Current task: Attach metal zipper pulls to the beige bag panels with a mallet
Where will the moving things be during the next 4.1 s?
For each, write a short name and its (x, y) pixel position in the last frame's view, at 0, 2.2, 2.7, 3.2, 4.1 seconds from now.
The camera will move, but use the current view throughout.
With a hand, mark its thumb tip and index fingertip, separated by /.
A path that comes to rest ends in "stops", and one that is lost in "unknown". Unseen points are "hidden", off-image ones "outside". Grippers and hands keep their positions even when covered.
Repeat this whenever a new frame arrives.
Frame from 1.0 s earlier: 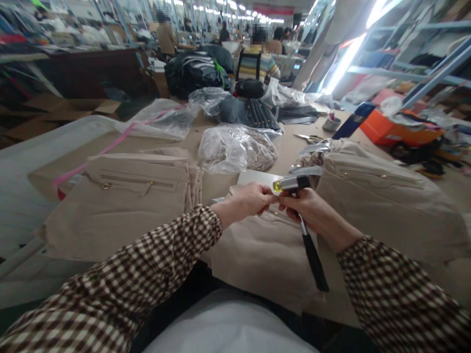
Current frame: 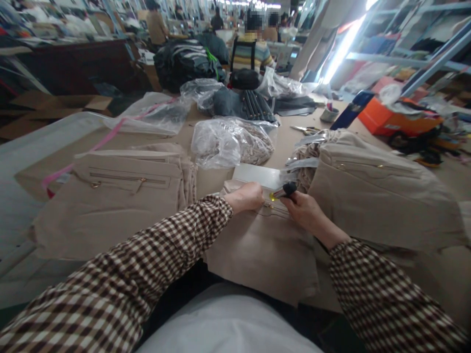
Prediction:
mallet with yellow and black head: (287, 191) (348, 176) (338, 169) (257, 198) (279, 188)
beige bag panel: (262, 245) (113, 200) stops
beige bag panel: (379, 191) (363, 183) (332, 211) (255, 239) (255, 239)
few metal zipper pulls: hidden hidden hidden (216, 193) (250, 216)
left hand: (263, 199)/(260, 204) (203, 188)/(206, 188) (226, 183)/(222, 190) (212, 165)/(215, 171) (256, 189)/(262, 198)
right hand: (282, 197)/(281, 198) (322, 167)/(326, 171) (316, 154)/(321, 162) (225, 185)/(232, 187) (255, 184)/(259, 187)

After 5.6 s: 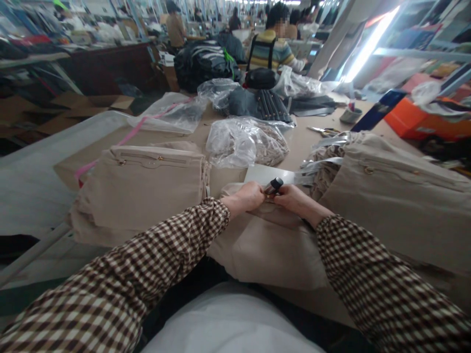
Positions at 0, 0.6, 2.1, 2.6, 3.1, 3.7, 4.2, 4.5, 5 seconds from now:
mallet with yellow and black head: (276, 187) (277, 188) (244, 170) (362, 169) (421, 186) (284, 204) (277, 202) (309, 206) (297, 221)
beige bag panel: (269, 240) (268, 240) (140, 187) (136, 194) stops
beige bag panel: (401, 201) (401, 201) (401, 201) (398, 192) (398, 203) (266, 248) stops
few metal zipper pulls: hidden hidden hidden hidden hidden (235, 199) (258, 194) (268, 192) (270, 202)
left hand: (266, 199)/(265, 204) (258, 199)/(256, 205) (76, 120)/(81, 120) (182, 185)/(184, 185) (232, 209)/(229, 211) (227, 164)/(238, 172) (243, 174)/(263, 181) (274, 181)/(274, 193) (276, 203)/(275, 209)
right hand: (272, 200)/(270, 201) (274, 194)/(271, 193) (231, 178)/(232, 184) (331, 171)/(345, 174) (395, 155)/(396, 167) (252, 186)/(257, 189) (256, 214)/(255, 206) (278, 187)/(286, 192) (272, 198)/(274, 202)

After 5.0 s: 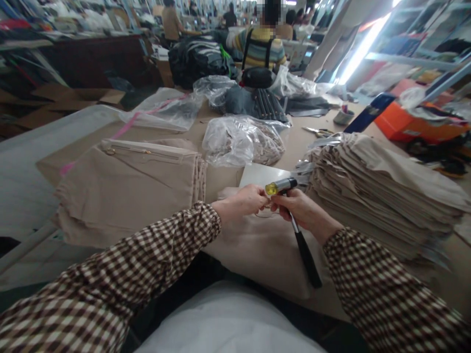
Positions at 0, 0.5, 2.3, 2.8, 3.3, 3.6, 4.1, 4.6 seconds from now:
mallet with yellow and black head: (293, 220) (282, 203) hidden (249, 173) (388, 156) (398, 179) (393, 190) (407, 254)
beige bag panel: (261, 245) (264, 242) (269, 235) (132, 193) (168, 174) stops
beige bag panel: hidden hidden hidden hidden (419, 164) (419, 161) (425, 164) (424, 202)
left hand: (272, 202)/(272, 208) (267, 206)/(258, 209) (229, 210)/(231, 208) (88, 120)/(92, 117) unknown

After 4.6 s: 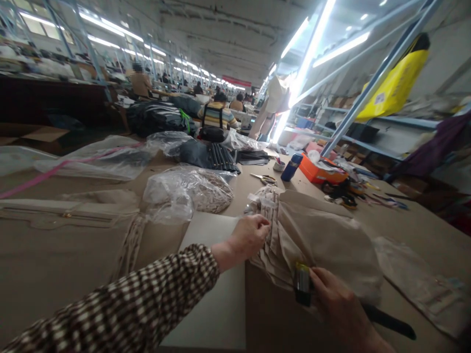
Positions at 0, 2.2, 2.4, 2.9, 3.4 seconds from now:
mallet with yellow and black head: (331, 296) (213, 275) (195, 289) (230, 286) (235, 285)
beige bag panel: (324, 245) outside outside outside (187, 338)
few metal zipper pulls: hidden (181, 285) (189, 276) (205, 260) hidden
left hand: (268, 228)/(271, 230) (158, 230)/(190, 240) (168, 238)/(197, 249) (210, 263)/(207, 273) (202, 263)/(202, 273)
right hand: (316, 287)/(303, 272) (185, 286)/(188, 279) (175, 298)/(174, 301) (207, 255)/(217, 257) (211, 264)/(214, 265)

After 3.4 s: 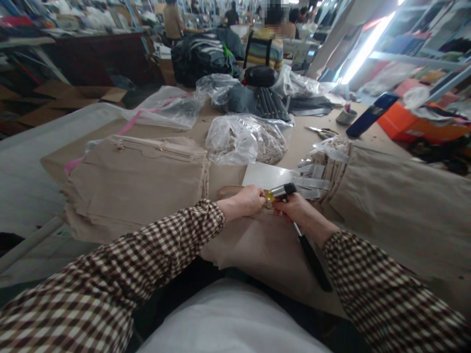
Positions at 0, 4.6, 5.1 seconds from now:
mallet with yellow and black head: (294, 223) outside (443, 172)
beige bag panel: (261, 245) (129, 184) (129, 184)
beige bag panel: (405, 204) outside (368, 224)
bunch of metal zipper pulls: hidden (217, 163) (222, 173)
left hand: (263, 201)/(264, 208) (231, 150)/(230, 152) unknown
right hand: (270, 203)/(272, 205) outside unknown

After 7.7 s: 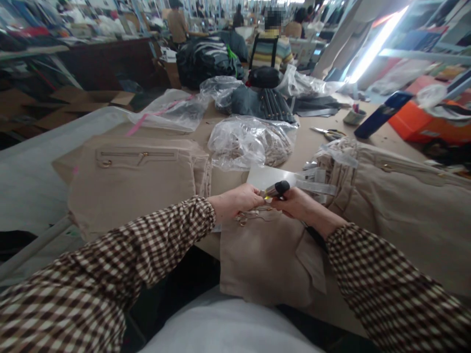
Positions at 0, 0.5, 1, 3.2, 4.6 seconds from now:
mallet with yellow and black head: (280, 192) (277, 197) (275, 197) (178, 93) (417, 158)
beige bag panel: (266, 253) (267, 249) (268, 251) (23, 153) (135, 183)
beige bag panel: (412, 206) (412, 206) (412, 206) hidden (401, 255)
bunch of metal zipper pulls: (247, 212) (249, 215) (246, 216) (184, 279) (202, 261)
left hand: (272, 204)/(265, 208) (269, 207)/(262, 209) (264, 209)/(259, 211) (195, 272)/(198, 268) (228, 245)/(221, 252)
right hand: (270, 204)/(271, 204) (275, 206)/(274, 209) (274, 205)/(270, 203) (154, 95)/(156, 100) (331, 185)/(322, 181)

